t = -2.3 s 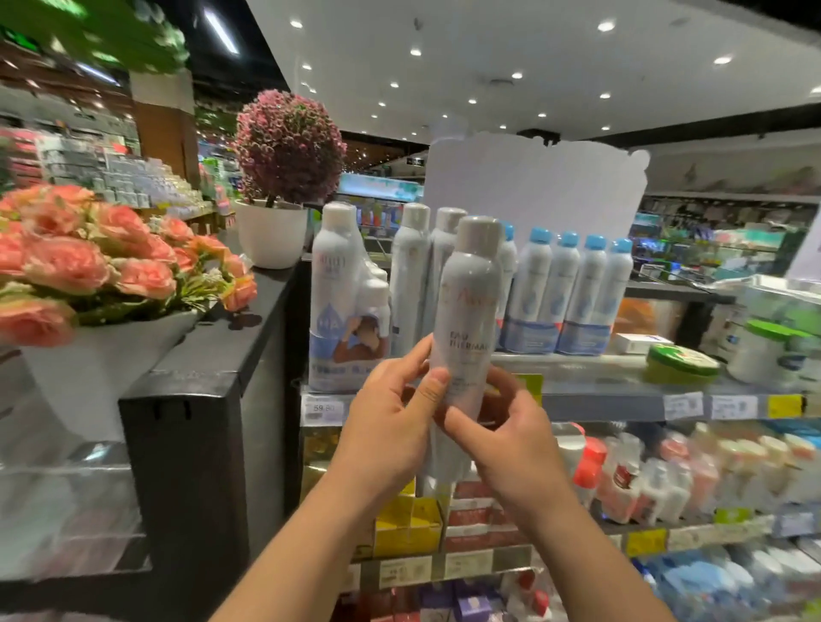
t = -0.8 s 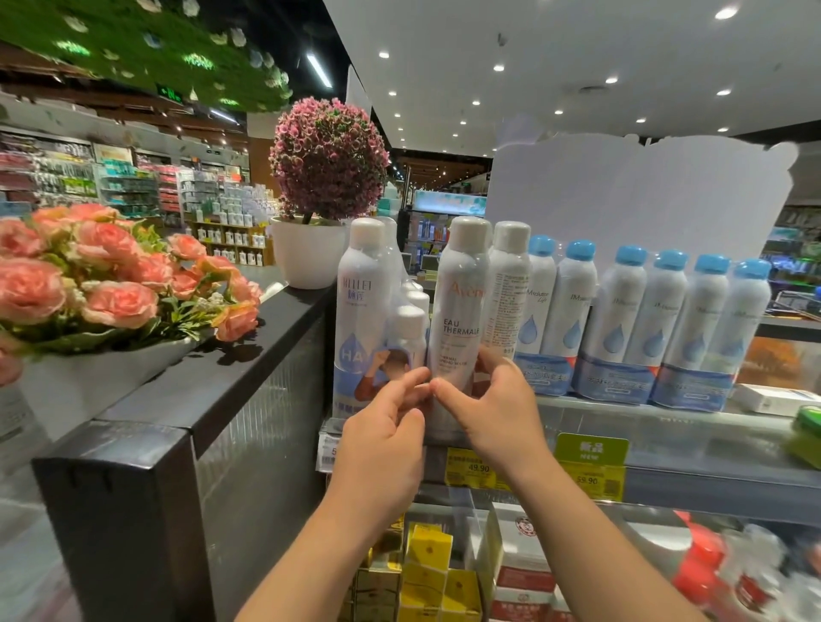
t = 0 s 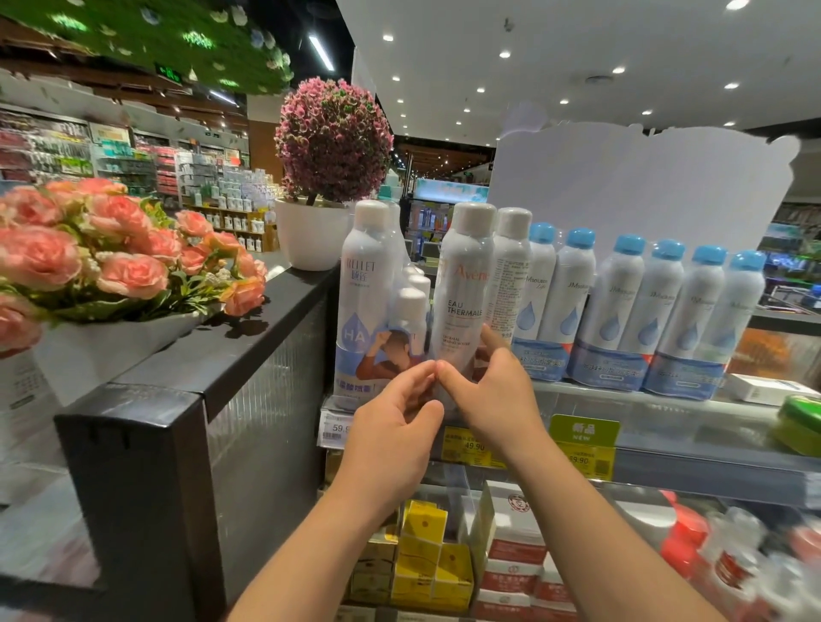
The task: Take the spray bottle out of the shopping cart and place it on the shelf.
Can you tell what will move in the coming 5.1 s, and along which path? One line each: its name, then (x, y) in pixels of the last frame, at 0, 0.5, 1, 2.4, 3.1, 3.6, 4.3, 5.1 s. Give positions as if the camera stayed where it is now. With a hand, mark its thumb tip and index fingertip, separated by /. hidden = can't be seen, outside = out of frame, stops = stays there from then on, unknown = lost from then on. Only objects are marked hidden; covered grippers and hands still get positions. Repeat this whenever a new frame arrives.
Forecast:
left hand: (435, 398)/(433, 352) (471, 469)/(466, 413) outside/(594, 615) unknown
right hand: (437, 360)/(468, 322) (507, 403)/(517, 381) outside unknown

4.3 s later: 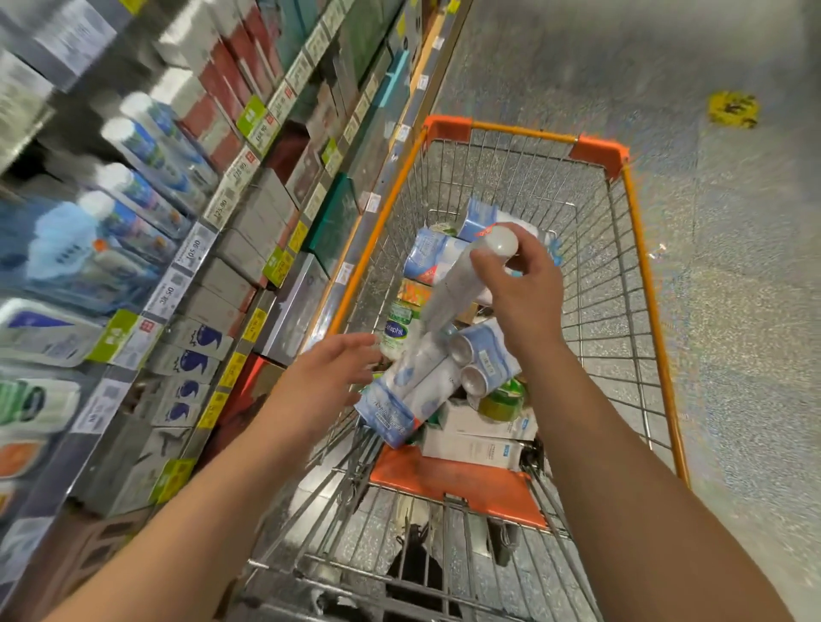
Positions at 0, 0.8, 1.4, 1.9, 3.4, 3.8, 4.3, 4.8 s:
white Avène spray bottle: (462, 282) (228, 392) hidden hidden hidden hidden hidden hidden
left hand: (371, 349)/(382, 341) (296, 266)/(375, 280) unknown
right hand: (478, 255)/(491, 232) outside/(284, 8) unknown

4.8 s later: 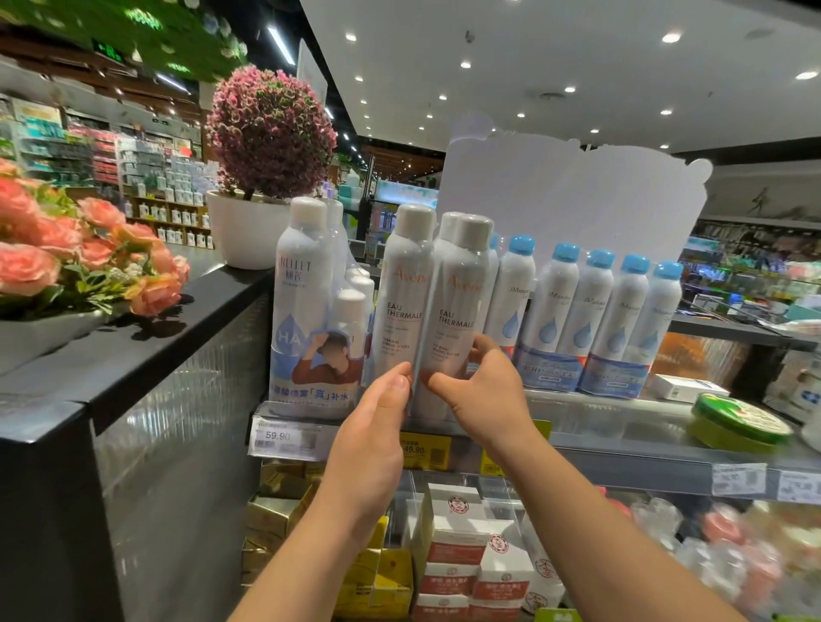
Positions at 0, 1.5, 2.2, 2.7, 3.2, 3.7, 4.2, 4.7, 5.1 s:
left hand: (401, 374)/(417, 357) (540, 488)/(570, 484) unknown
right hand: (425, 374)/(445, 337) (609, 489)/(611, 482) unknown

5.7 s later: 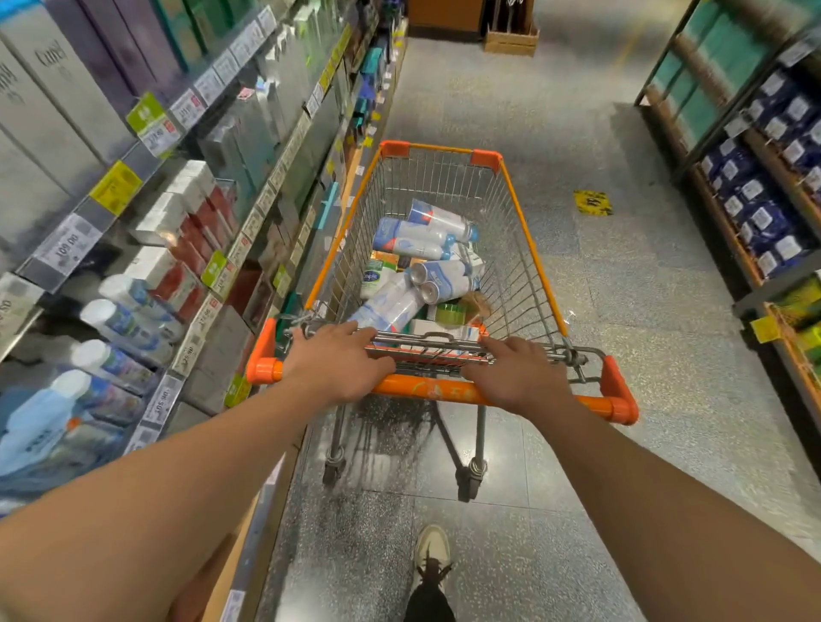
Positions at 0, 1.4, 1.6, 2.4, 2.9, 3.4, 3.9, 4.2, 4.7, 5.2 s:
blue-capped spray bottle twin pack: (443, 280) (443, 280) (443, 280) (443, 277) (443, 278) (434, 208) (418, 159) (431, 114) (413, 95) (238, 107)
left hand: (395, 356)/(376, 323) (398, 226)/(403, 245) (381, 226)/(400, 241) (394, 253)/(408, 270) (391, 256)/(404, 269) (407, 191)/(435, 209) (394, 94)/(414, 144) (424, 51)/(413, 72) outside/(375, 27) outside
right hand: (465, 362)/(485, 332) (461, 255)/(469, 275) (459, 270)/(462, 286) (439, 271)/(433, 274) (447, 266)/(440, 274) (443, 198)/(415, 218) (420, 161)/(394, 181) (450, 116)/(430, 128) (452, 46)/(446, 58) (265, 53)/(269, 67)

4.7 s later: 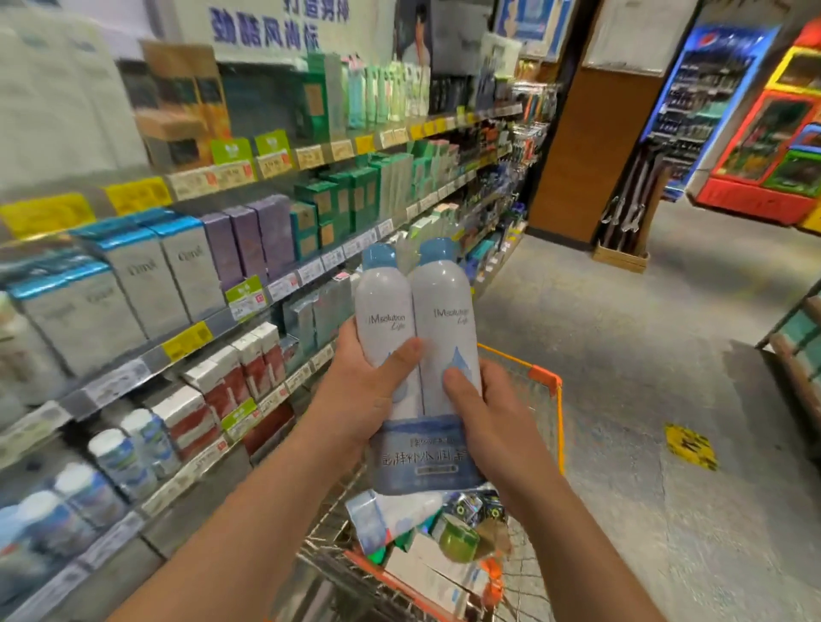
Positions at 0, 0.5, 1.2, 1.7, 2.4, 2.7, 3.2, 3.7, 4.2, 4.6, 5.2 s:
blue-capped spray bottle twin pack: (419, 372) (170, 413) hidden hidden hidden hidden hidden hidden hidden hidden hidden
left hand: (429, 337)/(392, 321) (127, 351)/(129, 337) unknown
right hand: (445, 367)/(443, 368) (210, 393)/(227, 387) unknown

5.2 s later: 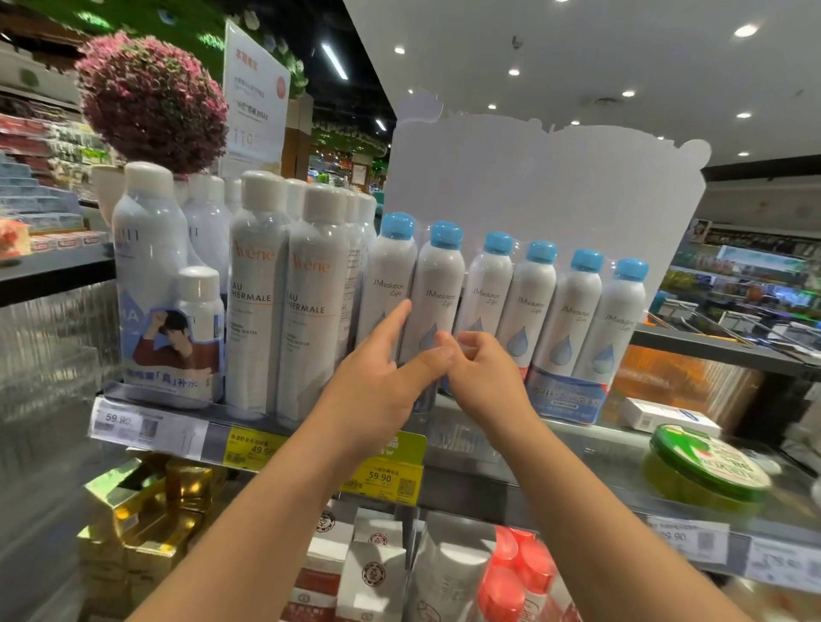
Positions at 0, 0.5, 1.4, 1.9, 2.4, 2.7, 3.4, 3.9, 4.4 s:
left hand: (453, 343)/(410, 287) (516, 409)/(505, 329) unknown
right hand: (441, 327)/(458, 330) (590, 394)/(553, 399) unknown

